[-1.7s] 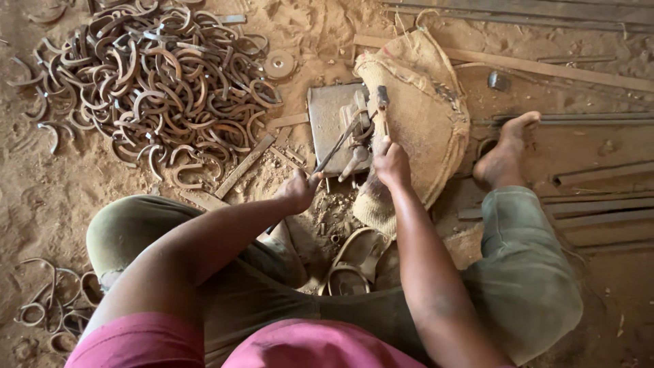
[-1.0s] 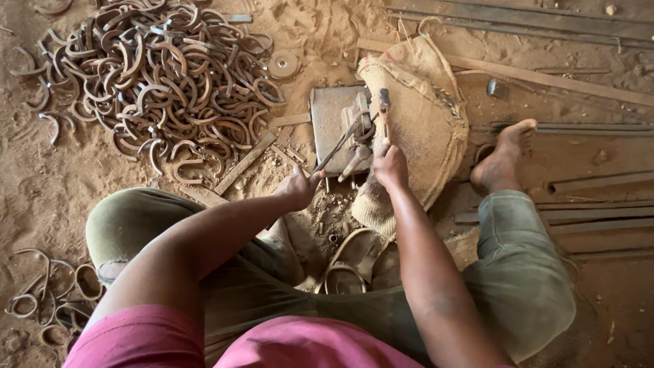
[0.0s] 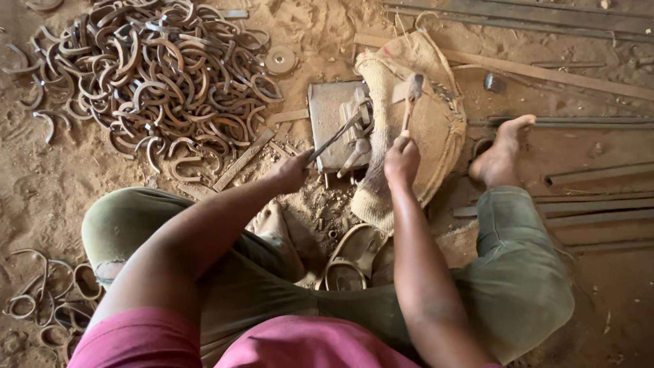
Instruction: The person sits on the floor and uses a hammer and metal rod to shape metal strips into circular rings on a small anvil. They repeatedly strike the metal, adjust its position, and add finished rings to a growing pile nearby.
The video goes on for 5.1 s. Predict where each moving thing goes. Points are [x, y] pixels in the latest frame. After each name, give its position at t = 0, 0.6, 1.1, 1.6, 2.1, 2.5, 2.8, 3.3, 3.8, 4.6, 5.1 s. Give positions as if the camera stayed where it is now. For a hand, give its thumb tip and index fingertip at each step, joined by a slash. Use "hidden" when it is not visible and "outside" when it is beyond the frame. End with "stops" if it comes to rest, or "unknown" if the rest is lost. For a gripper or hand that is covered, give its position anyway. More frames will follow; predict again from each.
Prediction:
long metal tongs: [323, 147] [309, 134] [315, 138] [315, 132] [308, 134] [309, 137] [312, 138] [312, 139] [314, 135] [316, 139] [314, 132]
small chisel-headed hammer: [409, 107] [412, 103] [398, 128] [408, 122] [402, 119] [380, 125] [382, 124] [383, 124] [403, 153] [402, 108] [400, 120]
left hand: [306, 169]/[311, 150] [303, 146]/[291, 150] [311, 153]/[306, 144] [306, 136]/[288, 152] [296, 140]/[277, 149] [296, 145]/[276, 159] [300, 146]/[278, 160] [304, 149]/[282, 144] [305, 146]/[288, 136] [300, 154]/[304, 146] [309, 138]/[293, 144]
right hand: [405, 129]/[395, 142] [410, 133]/[397, 147] [395, 148]/[388, 161] [405, 148]/[395, 159] [399, 148]/[388, 158] [380, 148]/[372, 161] [381, 147]/[374, 166] [383, 144]/[379, 161] [404, 157]/[385, 177] [403, 139]/[394, 148] [398, 146]/[395, 159]

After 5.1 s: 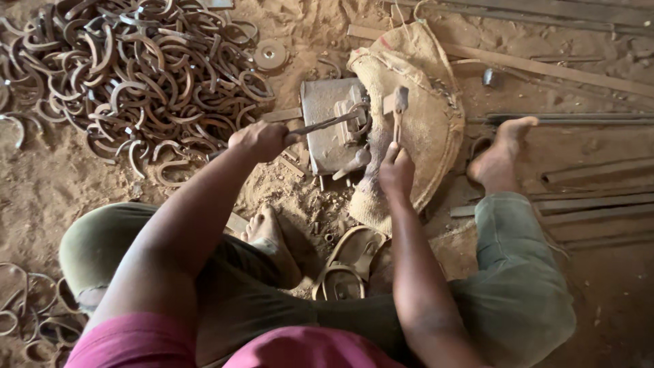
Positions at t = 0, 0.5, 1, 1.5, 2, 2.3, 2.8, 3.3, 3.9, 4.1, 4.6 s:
long metal tongs: [307, 129] [304, 130] [303, 132] [303, 132] [298, 114] [256, 46] [206, 74] [225, 141] [209, 155] [192, 166] [73, 352]
small chisel-headed hammer: [398, 119] [383, 117] [379, 115] [383, 115] [385, 121] [398, 108] [390, 177] [330, 243] stops
burlap sack: [413, 121] [413, 121] [413, 121] [413, 121] [413, 121] [413, 121] [413, 121] [413, 121] [475, 136] [457, 118] [402, 130]
left hand: [302, 136]/[286, 142] [297, 137]/[279, 145] [297, 140]/[280, 144] [300, 141]/[279, 138] [297, 127]/[283, 124] [284, 51]/[280, 60] [231, 72]/[236, 74] [226, 96]/[227, 112] [212, 104]/[217, 116] [210, 118]/[216, 127] [176, 210]/[173, 208]
right hand: [393, 142]/[390, 155] [379, 138]/[374, 152] [378, 139]/[376, 150] [376, 140]/[379, 150] [382, 136]/[385, 138] [399, 101]/[401, 111] [412, 171]/[420, 174] [388, 178]/[391, 165] [423, 162]/[434, 115] [390, 150]/[390, 93] [428, 100]/[432, 94]

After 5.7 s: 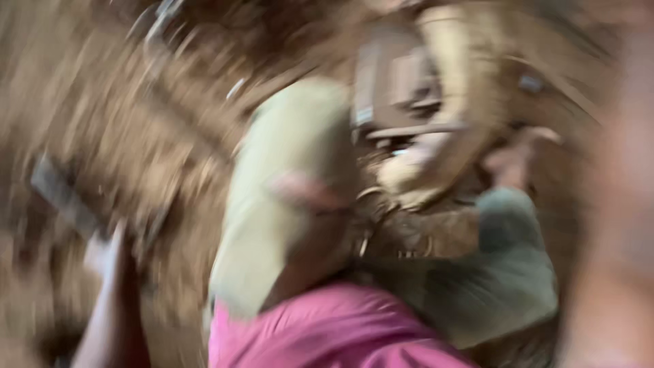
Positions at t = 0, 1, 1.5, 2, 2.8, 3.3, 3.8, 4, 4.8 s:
long metal tongs: [77, 210] [162, 47] [82, 200] [125, 141] [190, 34] [331, 112] [354, 146] [345, 143] [371, 163]
curved rusty metal strip: hidden hidden hidden hidden [481, 205] [495, 208] [443, 192] [462, 193] [493, 194]
left hand: [126, 226]/[113, 233] [179, 88]/[182, 66] [81, 213]/[78, 214] [148, 172]/[140, 154] [172, 72]/[187, 27] [287, 113]/[334, 100] [326, 150]/[360, 137] [319, 150]/[351, 136] [343, 173]/[375, 155]

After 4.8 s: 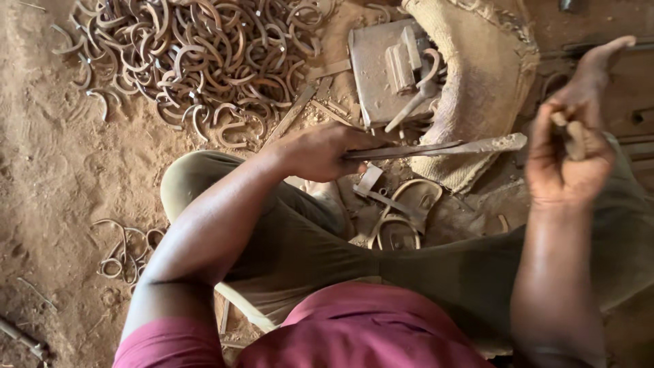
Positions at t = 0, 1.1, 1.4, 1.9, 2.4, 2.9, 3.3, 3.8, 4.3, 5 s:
long metal tongs: [388, 152] [368, 152] [369, 157] [362, 170] [368, 154] [330, 76] [352, 96] [361, 95] [363, 91] [356, 99]
small chisel-headed hammer: [382, 198] [382, 198] [382, 198] [382, 198] [382, 198] [382, 198] [382, 198] [379, 199] [396, 186] [448, 51]
burlap sack: [482, 77] [482, 77] [482, 77] [482, 77] [482, 77] [472, 68] [477, 65] [471, 81] stops
curved rusty metal strip: [572, 138] [496, 158] [490, 158] [474, 153] [486, 150] [385, 39] [404, 68] [404, 63] [407, 62] [403, 67]
left hand: [363, 171]/[390, 143] [341, 175]/[365, 146] [345, 176]/[367, 150] [340, 189]/[323, 185] [347, 170]/[350, 158] [325, 88]/[314, 100] [350, 108]/[333, 118] [344, 116]/[345, 110] [351, 107]/[345, 109] [353, 109]/[338, 119]
right hand: [585, 122]/[579, 108] [531, 146]/[576, 81] [523, 144]/[565, 76] [497, 125]/[477, 144] [525, 104]/[468, 111] [418, 108]/[422, 80] [464, 111]/[465, 86] [389, 221]/[395, 212] [413, 204]/[418, 208] [439, 91]/[425, 119]

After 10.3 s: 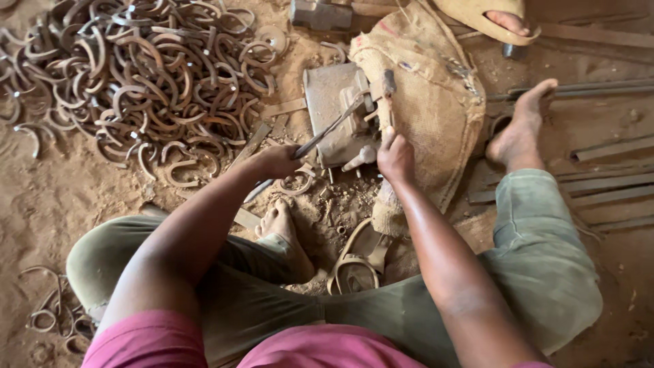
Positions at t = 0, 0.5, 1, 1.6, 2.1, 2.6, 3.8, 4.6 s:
long metal tongs: [312, 143] [344, 117] [345, 109] [342, 111] [340, 116] hidden [322, 129] [315, 133]
small chisel-headed hammer: [388, 102] [417, 74] [412, 64] [413, 61] [412, 65] [406, 81] [386, 89] [384, 93]
curved rusty metal strip: [370, 105] [390, 84] [389, 77] [385, 75] [383, 79] hidden [370, 92] [368, 94]
left hand: [305, 163]/[303, 160] [336, 142]/[317, 133] [340, 126]/[322, 127] [340, 122]/[325, 134] [338, 115]/[323, 135] [335, 127]/[325, 135] [312, 139]/[290, 165] [308, 147]/[290, 151]
right hand: [388, 123]/[388, 141] [412, 101]/[420, 109] [411, 85]/[417, 105] [412, 78]/[417, 97] [411, 82]/[415, 100] [400, 86]/[403, 102] [387, 105]/[385, 123] [385, 108]/[378, 131]

